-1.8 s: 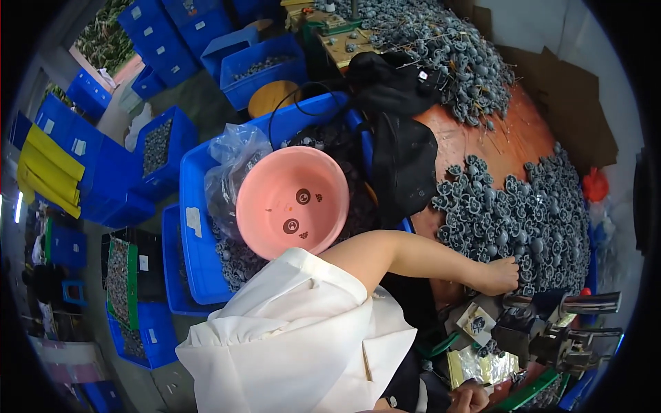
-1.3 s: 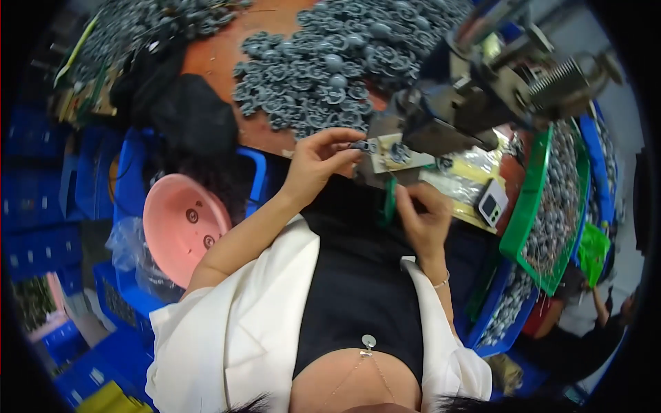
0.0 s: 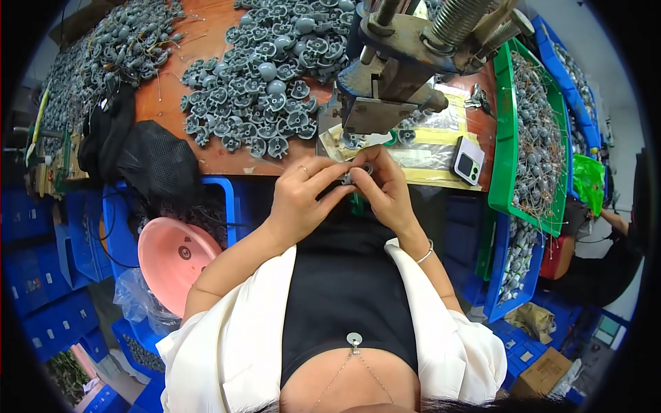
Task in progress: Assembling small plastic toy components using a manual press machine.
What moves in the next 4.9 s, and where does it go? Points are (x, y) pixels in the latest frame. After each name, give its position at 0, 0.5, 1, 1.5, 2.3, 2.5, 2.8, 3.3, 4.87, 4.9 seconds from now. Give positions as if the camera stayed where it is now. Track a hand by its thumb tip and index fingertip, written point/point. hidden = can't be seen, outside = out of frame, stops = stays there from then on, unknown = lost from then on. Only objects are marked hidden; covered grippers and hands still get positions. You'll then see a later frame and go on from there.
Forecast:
press lever with red knob: hidden hidden (432, 64) (425, 208) (420, 23) (420, 23) (420, 23) (420, 23) hidden hidden
grey plastic half shell: (348, 178) (344, 141) (353, 137) (348, 139) hidden hidden hidden hidden hidden hidden
grey plastic half shell: hidden hidden hidden hidden hidden hidden hidden (293, 65) (355, 140) (355, 140)
wire with grey plastic ball: hidden hidden hidden hidden (546, 149) hidden hidden hidden (415, 247) (411, 244)
left hand: (339, 177)/(339, 157) (341, 148)/(338, 136) (342, 150)/(344, 139) (338, 149)/(338, 138) (101, 41)/(106, 30) (160, 37)/(160, 29) (287, 77)/(288, 62) (298, 68)/(294, 59) (326, 83)/(327, 76) (326, 81)/(328, 76)
right hand: (357, 170)/(360, 163) (355, 153)/(363, 141) (429, 80)/(425, 69) (392, 208)/(421, 207) (549, 151)/(551, 149) (542, 149)/(544, 148) (606, 131)/(601, 131) (617, 174)/(613, 162) (422, 227)/(409, 222) (416, 224)/(404, 220)

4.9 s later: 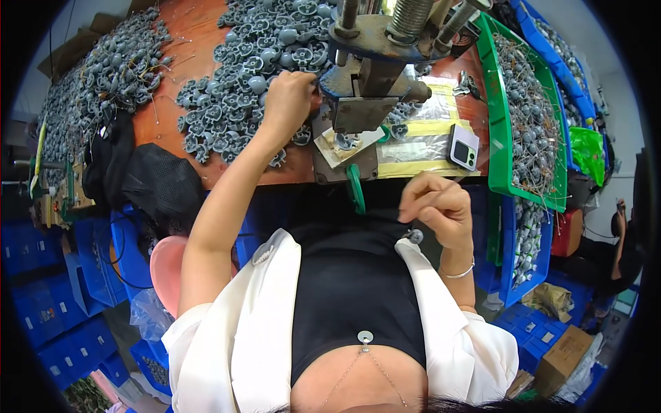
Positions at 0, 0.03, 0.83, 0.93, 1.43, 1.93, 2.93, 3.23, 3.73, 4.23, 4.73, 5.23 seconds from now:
press lever with red knob: hidden hidden hidden hidden hidden hidden hidden hidden (464, 42) (417, 178) (395, 17) (395, 17)
grey plastic half shell: hidden hidden (311, 139) (312, 150) (338, 167) (357, 169) (346, 141) (345, 140) (344, 139) (342, 140) hidden hidden
wire with grey plastic ball: (415, 236) (412, 234) hidden hidden hidden (367, 200) hidden hidden hidden hidden (376, 196) hidden
left hand: (312, 89)/(312, 82) (312, 87)/(313, 82) (301, 136)/(312, 129) (301, 143)/(314, 139) (321, 149)/(342, 158) (312, 169)/(323, 153) (332, 147)/(333, 138) (333, 149)/(335, 142) (334, 148)/(333, 142) (329, 150)/(325, 137) (282, 158)/(288, 167) (249, 70)/(247, 52)
right hand: (420, 216)/(407, 213) (413, 213)/(402, 211) (370, 174)/(368, 174) (362, 175)/(365, 179) (356, 181)/(361, 185) (372, 158)/(367, 160) (353, 152)/(358, 137) (383, 132)/(384, 120) (485, 69)/(478, 39) (392, 218)/(411, 208) (462, 132)/(464, 126) (528, 120)/(533, 123)

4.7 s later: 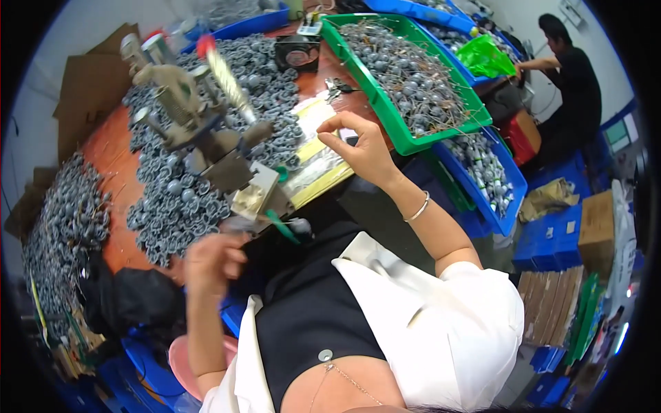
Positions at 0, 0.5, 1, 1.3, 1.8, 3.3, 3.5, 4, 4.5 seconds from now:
grey plastic half shell: hidden hidden hidden hidden hidden (237, 210) (242, 210) (260, 215) (268, 205)
wire with grey plastic ball: hidden hidden (429, 42) (435, 67) hidden hidden hidden hidden (288, 224)
left hand: (213, 235)/(223, 240) (171, 180)/(164, 166) (204, 189)/(202, 177) (198, 189)/(194, 176) (243, 208)/(234, 197) (232, 215)/(233, 205) (238, 216)/(240, 206) (257, 226)/(258, 213) (202, 221)/(202, 214)
right hand: (327, 136)/(328, 129) (411, 78)/(417, 77) (456, 4)/(451, 6) (439, 18)/(438, 24) (477, 1)/(473, 4) (264, 219)/(276, 220) (264, 221)/(275, 222) (268, 219)/(277, 225) (276, 197)/(277, 194)

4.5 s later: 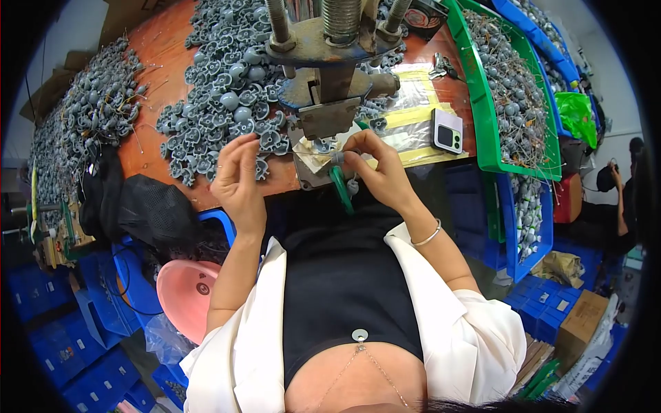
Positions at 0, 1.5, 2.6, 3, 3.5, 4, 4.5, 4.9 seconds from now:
press lever with red knob: hidden (394, 34) (363, 18) (353, 14) (353, 14) hidden hidden hidden
grey plastic half shell: (338, 158) (323, 144) hidden hidden hidden hidden hidden hidden
grey plastic half shell: hidden hidden hidden hidden (270, 121) (297, 133) (325, 146) (325, 146)
left hand: (254, 149)/(257, 141) (317, 154)/(314, 145) (77, 128)/(77, 117) (243, 137)/(245, 120) (273, 133)/(263, 114) (344, 151)/(324, 144) (303, 137)/(290, 120) (293, 102)/(294, 97)
right hand: (351, 153)/(352, 150) outside (484, 120)/(481, 110) (528, 104)/(526, 103) (513, 71)/(516, 73) (591, 68)/(588, 67) unknown

